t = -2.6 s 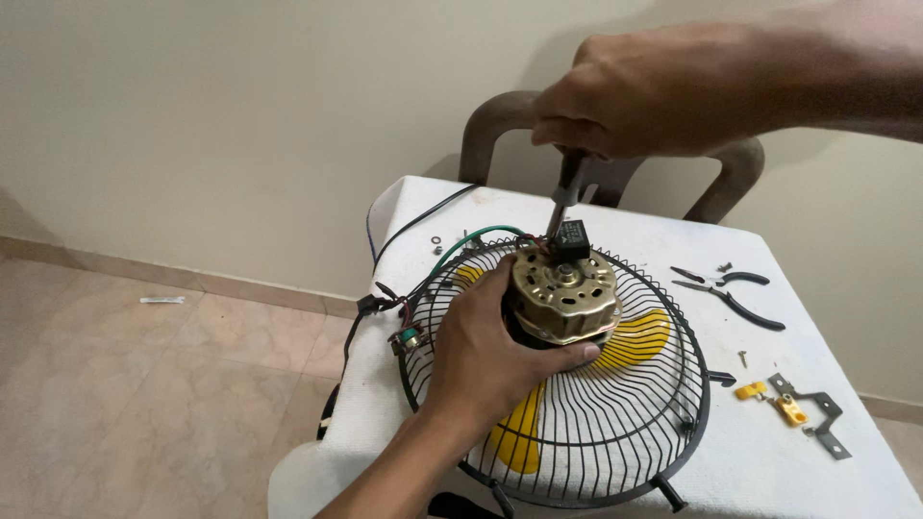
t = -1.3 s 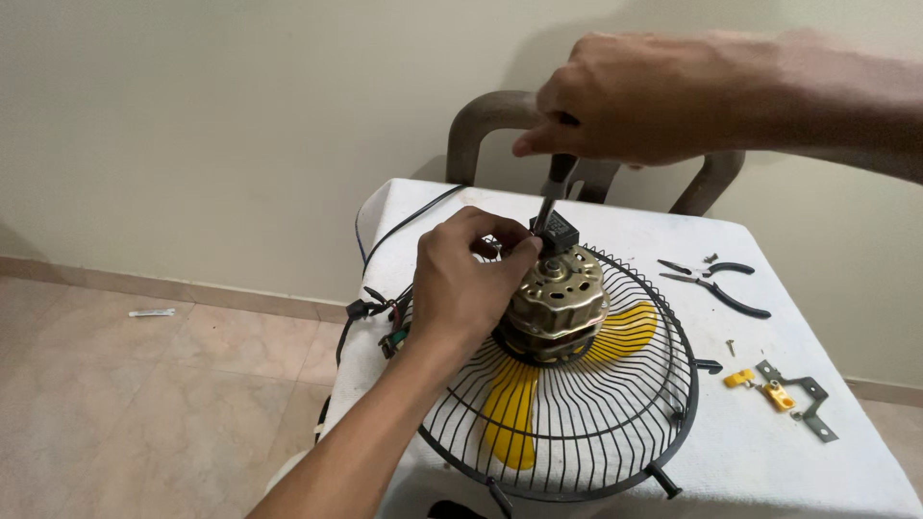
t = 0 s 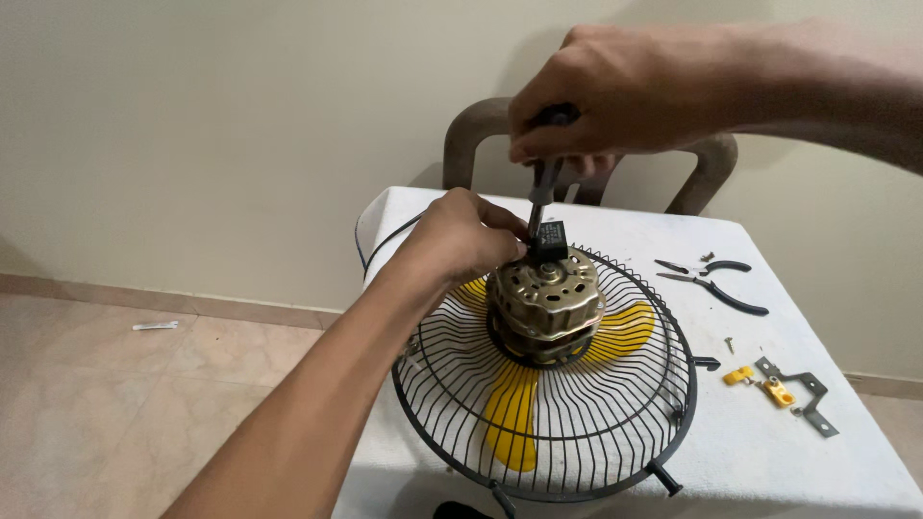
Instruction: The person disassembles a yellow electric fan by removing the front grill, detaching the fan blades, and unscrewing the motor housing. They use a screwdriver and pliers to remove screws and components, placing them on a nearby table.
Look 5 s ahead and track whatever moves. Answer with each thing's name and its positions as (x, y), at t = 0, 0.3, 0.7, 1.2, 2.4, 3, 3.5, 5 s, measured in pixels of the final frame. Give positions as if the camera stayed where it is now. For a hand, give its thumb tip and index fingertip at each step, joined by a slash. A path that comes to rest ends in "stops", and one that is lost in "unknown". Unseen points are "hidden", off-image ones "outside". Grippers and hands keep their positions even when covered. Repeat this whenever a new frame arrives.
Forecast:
black and gray handled screwdriver: (545, 176) (547, 185) (526, 175) (538, 172) (537, 177) (542, 176) (539, 180) (599, 118)
left hand: (518, 253)/(520, 232) (515, 255)/(518, 240) (518, 252)/(521, 237) (520, 251)/(520, 237) (522, 253)/(516, 237) (518, 256)/(512, 239) (521, 255)/(516, 239) (512, 252)/(502, 251)
right hand: (531, 145)/(535, 146) (531, 156)/(562, 148) (500, 198)/(492, 161) (515, 148)/(510, 137) (516, 168)/(506, 157) (541, 166)/(522, 146) (518, 179)/(510, 183) (620, 134)/(617, 108)

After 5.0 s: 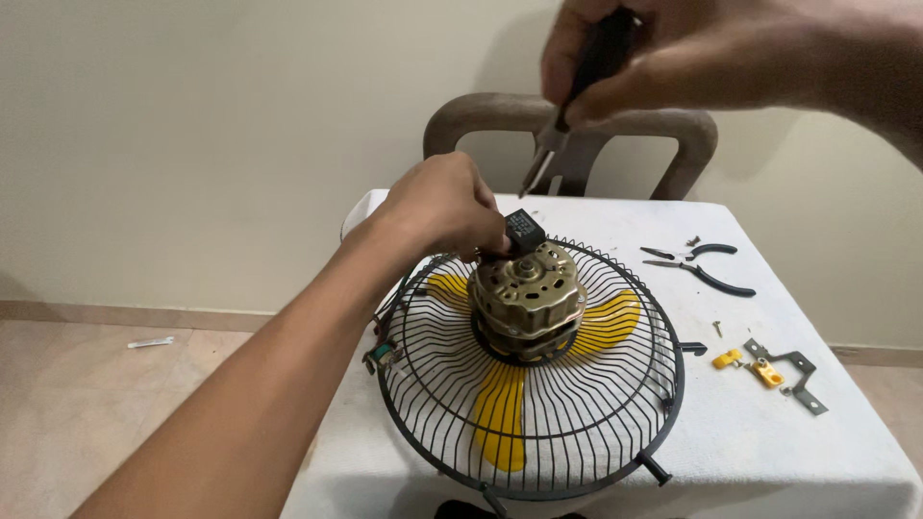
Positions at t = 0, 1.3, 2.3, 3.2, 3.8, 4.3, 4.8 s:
fan with black wire grill, motor and yellow blades: (526, 340) (526, 340) (526, 340) (526, 340) (520, 304) (519, 306) (513, 312)
black and gray handled screwdriver: (573, 104) (838, 455) (858, 436) (716, 367) (635, 311) (640, 316) (621, 336)
black box capacitor: (522, 231) (566, 228) (459, 212) (471, 214) stops
left hand: (496, 243)/(486, 243) (629, 238)/(610, 172) (459, 192)/(459, 223) (471, 240)/(479, 253) (469, 223)/(474, 234) (470, 218)/(470, 226) (445, 216)/(475, 242)
right hand: (594, 119)/(590, 93) (801, 386)/(804, 432) (856, 341)/(821, 377) (666, 291)/(700, 344) (533, 295)/(605, 251) (539, 338)/(607, 260) (515, 351)/(598, 268)

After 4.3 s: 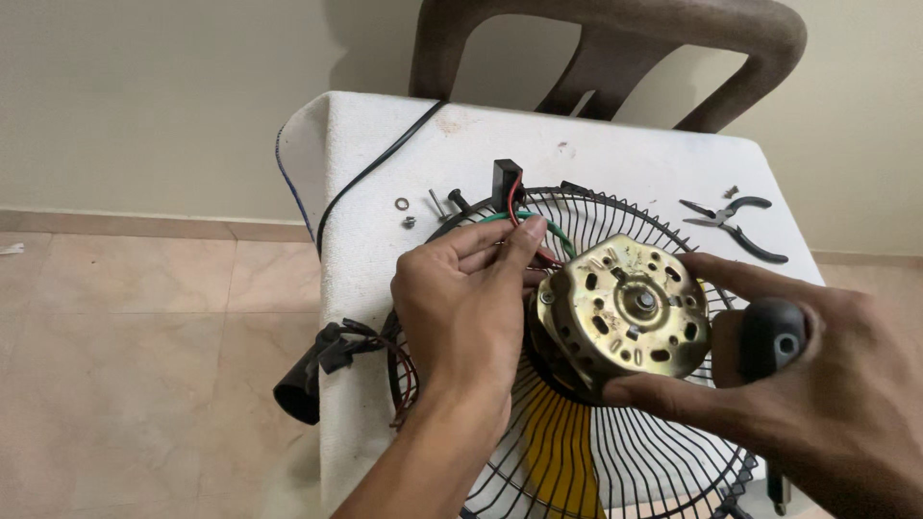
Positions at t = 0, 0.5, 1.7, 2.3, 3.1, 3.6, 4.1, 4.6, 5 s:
fan with black wire grill, motor and yellow blades: (598, 350) (607, 380) (584, 355) (607, 359) (633, 387) (656, 380) (813, 147) (802, 106) (904, 96)
black and gray handled screwdriver: (774, 382) (771, 431) (779, 306) (822, 331) (891, 402) outside hidden hidden hidden
black box capacitor: (506, 185) (506, 185) (506, 185) (528, 178) (595, 233) (642, 235) (665, 404) (598, 275) (683, 263)
green rotary switch with wires: (421, 458) (421, 458) (421, 458) (424, 463) outside outside (536, 379) (446, 207) (588, 440)
left hand: (537, 218)/(524, 219) (511, 226)/(554, 268) (485, 426)/(401, 457) (479, 437)/(435, 490) (496, 518)/(429, 457) outside/(453, 469) (587, 292)/(533, 233) (512, 227)/(441, 65) (650, 362)/(582, 245)
right hand: (623, 395)/(699, 270) (613, 441)/(706, 296) (668, 264)/(688, 283) (711, 291)/(720, 279) (777, 373)/(780, 306) (822, 372)/(874, 272) outside outside outside

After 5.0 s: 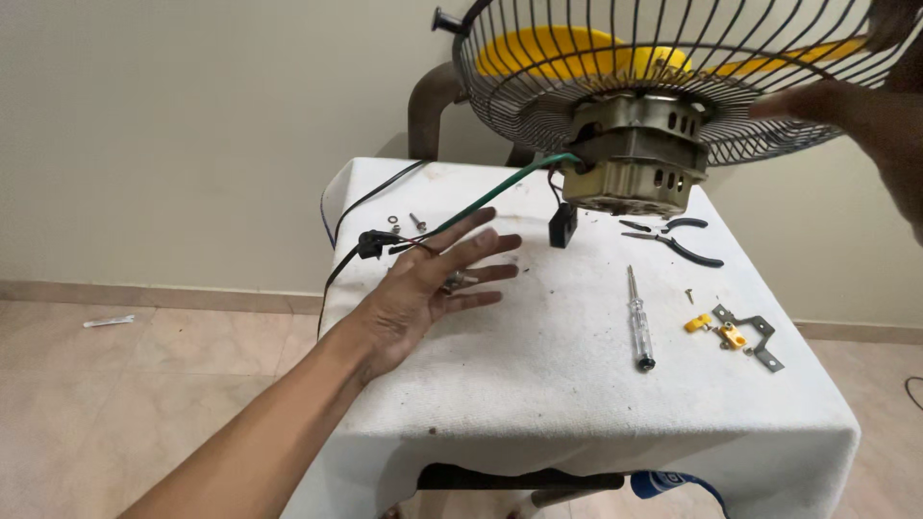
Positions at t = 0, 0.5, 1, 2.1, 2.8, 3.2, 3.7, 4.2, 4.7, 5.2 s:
fan with black wire grill, motor and yellow blades: (639, 101) (646, 113) (634, 92) (605, 163) (588, 235) (576, 279) (560, 301) (549, 301) (572, 302) (572, 311)
black and gray handled screwdriver: hidden hidden hidden (854, 134) (750, 276) (696, 394) (654, 512) (715, 440) (751, 399) (763, 380)
black box capacitor: (562, 225) (550, 246) (522, 246) (460, 259) (460, 302) (443, 322) (430, 305) (430, 305) hidden hidden
green rotary switch with wires: (453, 281) (426, 325) (424, 319) (424, 319) (424, 319) (424, 319) (424, 319) (424, 319) (424, 319) hidden
left hand: (489, 239)/(494, 218) (411, 225)/(443, 305) (513, 172)/(531, 201) (512, 243)/(491, 245) (493, 271)/(490, 274) (461, 301)/(455, 308) (455, 321)/(450, 281) (418, 255)/(419, 211) (620, 305)/(575, 258) (602, 303)/(585, 242)
right hand: (739, 119)/(778, 76) (737, 105)/(783, 45) (725, 96)/(775, 20) (694, 174)/(759, 68) (647, 261)/(694, 205) (617, 360)/(638, 322) (594, 465)/(582, 422) unknown

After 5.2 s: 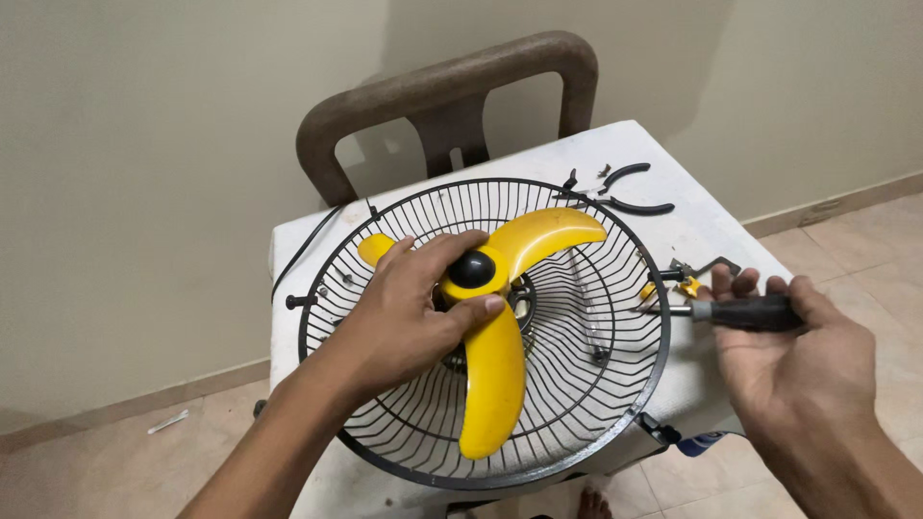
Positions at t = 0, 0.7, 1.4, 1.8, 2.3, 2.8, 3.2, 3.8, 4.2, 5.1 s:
fan with black wire grill, motor and yellow blades: (483, 317) (485, 312) (482, 308) (489, 308) (490, 305) stops
black and gray handled screwdriver: (724, 311) (643, 230) (639, 224) stops
clear handled tester screwdriver: (590, 310) (590, 310) (606, 296) (765, 134) (563, 263) (557, 252) (526, 248) (528, 263) (565, 261) (542, 241)
left hand: (500, 303)/(480, 238) (510, 297)/(471, 240) (503, 300)/(469, 242) (510, 300)/(468, 248) (512, 300)/(471, 243) (510, 301)/(477, 244) (515, 305)/(481, 244) (523, 313)/(482, 245) (523, 312)/(478, 239) (524, 302)/(478, 288)
right hand: (810, 282)/(785, 279) (642, 204)/(641, 206) (586, 287)/(610, 282) (719, 144)/(705, 172) (578, 268)/(608, 284) (581, 259)/(602, 267) (576, 249)/(628, 257) (558, 288)/(593, 302) (587, 277)/(585, 262) (562, 244)/(568, 254)

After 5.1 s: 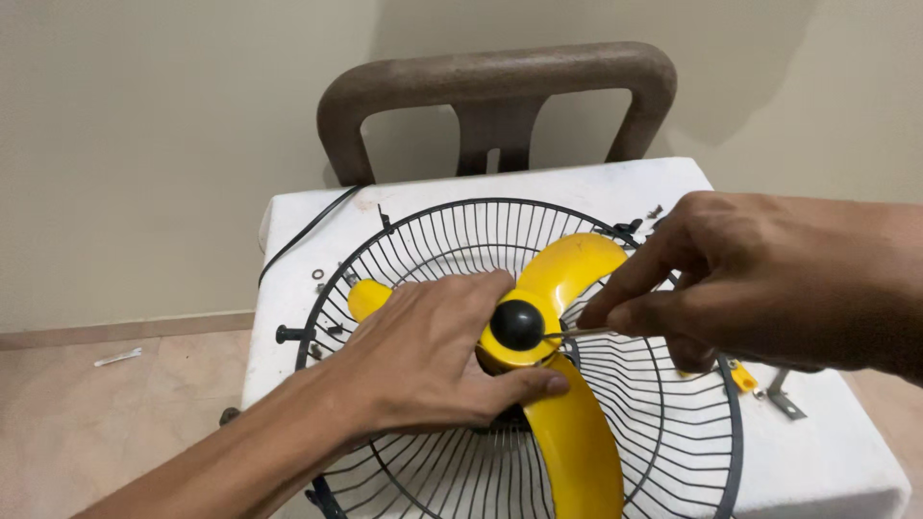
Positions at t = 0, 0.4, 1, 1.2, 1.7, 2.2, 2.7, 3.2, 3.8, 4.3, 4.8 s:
fan with black wire grill, motor and yellow blades: (516, 363) (512, 358) (507, 371) (512, 374) (513, 371) (513, 366) (517, 368) (516, 358) (535, 375) (523, 375) (512, 368)
clear handled tester screwdriver: (606, 332) (599, 364) (595, 384) (605, 380) (643, 355) (630, 351) (584, 255) (593, 250) (627, 296) (622, 306) (629, 323)
left hand: (559, 389)/(500, 345) (556, 393)/(498, 346) (556, 395)/(489, 347) (553, 401)/(483, 346) (525, 352)/(538, 311) (532, 341)/(540, 312) (521, 339)/(540, 312) (539, 343)/(543, 300) (563, 371)/(518, 311) (554, 371)/(494, 353) (544, 352)/(499, 354)
right hand: (615, 323)/(613, 330) (630, 377)/(612, 363) (629, 402)/(613, 377) (637, 397)/(628, 379) (615, 386)/(634, 386) (571, 394)/(589, 398) (576, 308)/(562, 259) (563, 282)/(562, 261) (593, 322)/(619, 334) (594, 330)/(612, 363) (602, 357)/(612, 397)

